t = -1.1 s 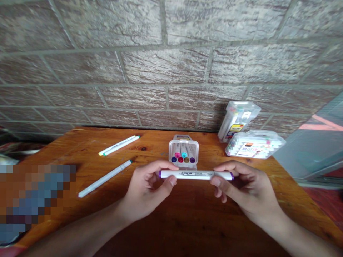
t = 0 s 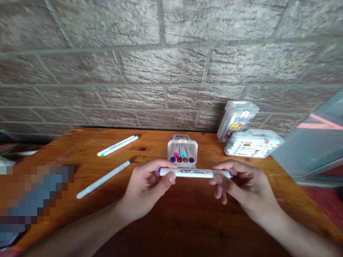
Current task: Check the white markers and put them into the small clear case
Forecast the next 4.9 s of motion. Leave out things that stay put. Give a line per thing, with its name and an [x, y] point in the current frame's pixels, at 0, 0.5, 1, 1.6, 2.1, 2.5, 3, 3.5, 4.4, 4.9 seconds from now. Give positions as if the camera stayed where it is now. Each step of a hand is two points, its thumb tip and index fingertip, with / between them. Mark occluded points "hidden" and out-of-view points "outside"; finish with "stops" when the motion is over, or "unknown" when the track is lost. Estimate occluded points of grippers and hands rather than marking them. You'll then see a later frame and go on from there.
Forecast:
white marker with purple ends: [195, 173] [195, 167] [195, 166] [195, 165] [195, 165] [195, 165] [196, 174] stops
left hand: [176, 174]/[177, 170] [164, 163]/[173, 162] [161, 161]/[173, 159] [160, 160]/[174, 158] [159, 159]/[173, 157] [166, 161]/[174, 159] [179, 175]/[176, 171] [178, 176]/[178, 171] [176, 172]/[176, 169] [178, 175]/[177, 172]
right hand: [215, 174]/[212, 172] [224, 168]/[218, 164] [231, 165]/[218, 160] [232, 162]/[218, 157] [232, 162]/[219, 157] [227, 165]/[219, 162] [212, 176]/[218, 174] [212, 176]/[213, 174] [213, 175]/[211, 173] [210, 177]/[212, 175]

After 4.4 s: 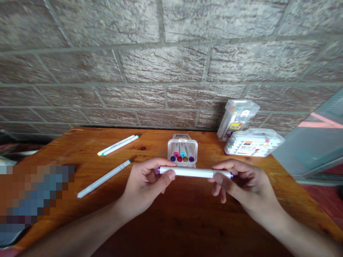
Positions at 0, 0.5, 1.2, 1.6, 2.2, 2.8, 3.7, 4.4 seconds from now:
white marker with purple ends: [195, 172] [195, 174] [196, 172] [195, 168] [194, 166] [193, 164] stops
left hand: [176, 172]/[176, 168] [178, 175]/[177, 172] [175, 170]/[177, 167] [169, 165]/[175, 160] [164, 162]/[173, 157] [160, 159]/[170, 156] [157, 159]/[170, 153] [157, 159]/[171, 154]
right hand: [213, 175]/[211, 172] [210, 176]/[212, 175] [213, 175]/[212, 172] [220, 169]/[214, 165] [223, 168]/[215, 162] [228, 163]/[217, 157] [231, 162]/[219, 154] [230, 160]/[219, 158]

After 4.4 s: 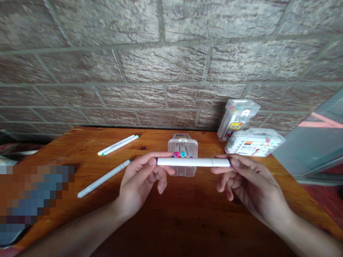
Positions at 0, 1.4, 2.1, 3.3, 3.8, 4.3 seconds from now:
white marker with purple ends: [193, 162] [197, 174] [196, 172] [195, 167] [194, 165] [195, 164]
left hand: [157, 159]/[171, 154] [178, 178]/[177, 172] [175, 175]/[177, 171] [168, 164]/[174, 160] [164, 160]/[173, 156] [160, 159]/[172, 154]
right hand: [231, 160]/[220, 158] [211, 176]/[218, 173] [213, 175]/[214, 170] [219, 167]/[214, 166] [224, 166]/[216, 162] [229, 163]/[217, 159]

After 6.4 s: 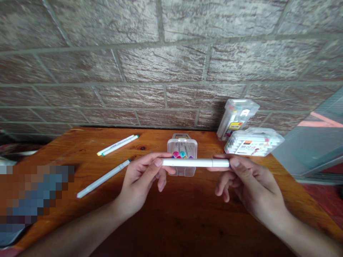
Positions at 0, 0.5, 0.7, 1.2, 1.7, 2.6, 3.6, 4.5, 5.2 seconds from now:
white marker with purple ends: [195, 163] [194, 166] [194, 169] [194, 175] [193, 171] [192, 172] [194, 169] [194, 165] [193, 163]
left hand: [162, 158]/[172, 154] [173, 166]/[173, 161] [176, 170]/[174, 167] [179, 176]/[174, 174] [175, 170]/[174, 168] [176, 171]/[175, 171] [176, 168]/[177, 166] [169, 161]/[171, 162] [161, 158]/[168, 154]
right hand: [229, 159]/[215, 160] [220, 165]/[212, 162] [216, 169]/[212, 167] [209, 176]/[213, 174] [213, 171]/[213, 175] [210, 173]/[210, 177] [214, 170]/[215, 167] [219, 164]/[216, 162] [228, 162]/[217, 155]

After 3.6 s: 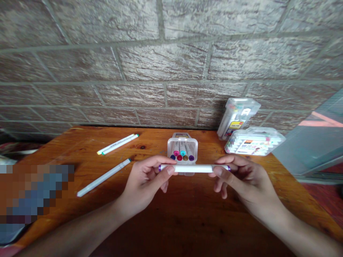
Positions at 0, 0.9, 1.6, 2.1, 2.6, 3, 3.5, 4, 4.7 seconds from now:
white marker with purple ends: [194, 168] [194, 164] [194, 162] [194, 161] [194, 161] [194, 162] [195, 163] [195, 163] [196, 174]
left hand: [176, 167]/[177, 166] [170, 160]/[171, 161] [161, 157]/[168, 153] [161, 158]/[170, 152] [160, 158]/[169, 152] [160, 158]/[169, 152] [159, 159]/[170, 154] [167, 163]/[171, 156] [178, 175]/[175, 172]
right hand: [215, 170]/[216, 166] [220, 164]/[217, 162] [229, 161]/[218, 154] [230, 161]/[220, 155] [230, 160]/[219, 153] [231, 161]/[220, 154] [229, 161]/[221, 157] [223, 165]/[219, 163] [209, 177]/[215, 172]

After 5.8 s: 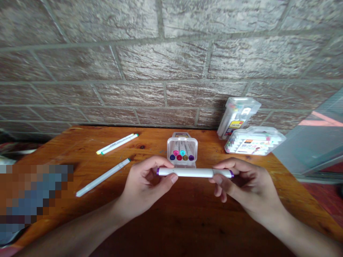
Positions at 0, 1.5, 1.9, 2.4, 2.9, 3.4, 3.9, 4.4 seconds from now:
white marker with purple ends: [195, 173] [195, 164] [195, 164] [195, 164] [195, 164] [195, 165] [195, 172] [194, 174]
left hand: [176, 174]/[173, 171] [161, 160]/[172, 156] [161, 159]/[171, 154] [159, 159]/[171, 154] [159, 161]/[171, 155] [165, 160]/[172, 156] [176, 173]/[174, 171] [175, 173]/[174, 171]
right hand: [211, 175]/[212, 173] [230, 161]/[217, 156] [230, 161]/[217, 153] [231, 162]/[218, 155] [232, 159]/[218, 156] [222, 164]/[218, 166] [210, 174]/[214, 173] [211, 176]/[213, 176]

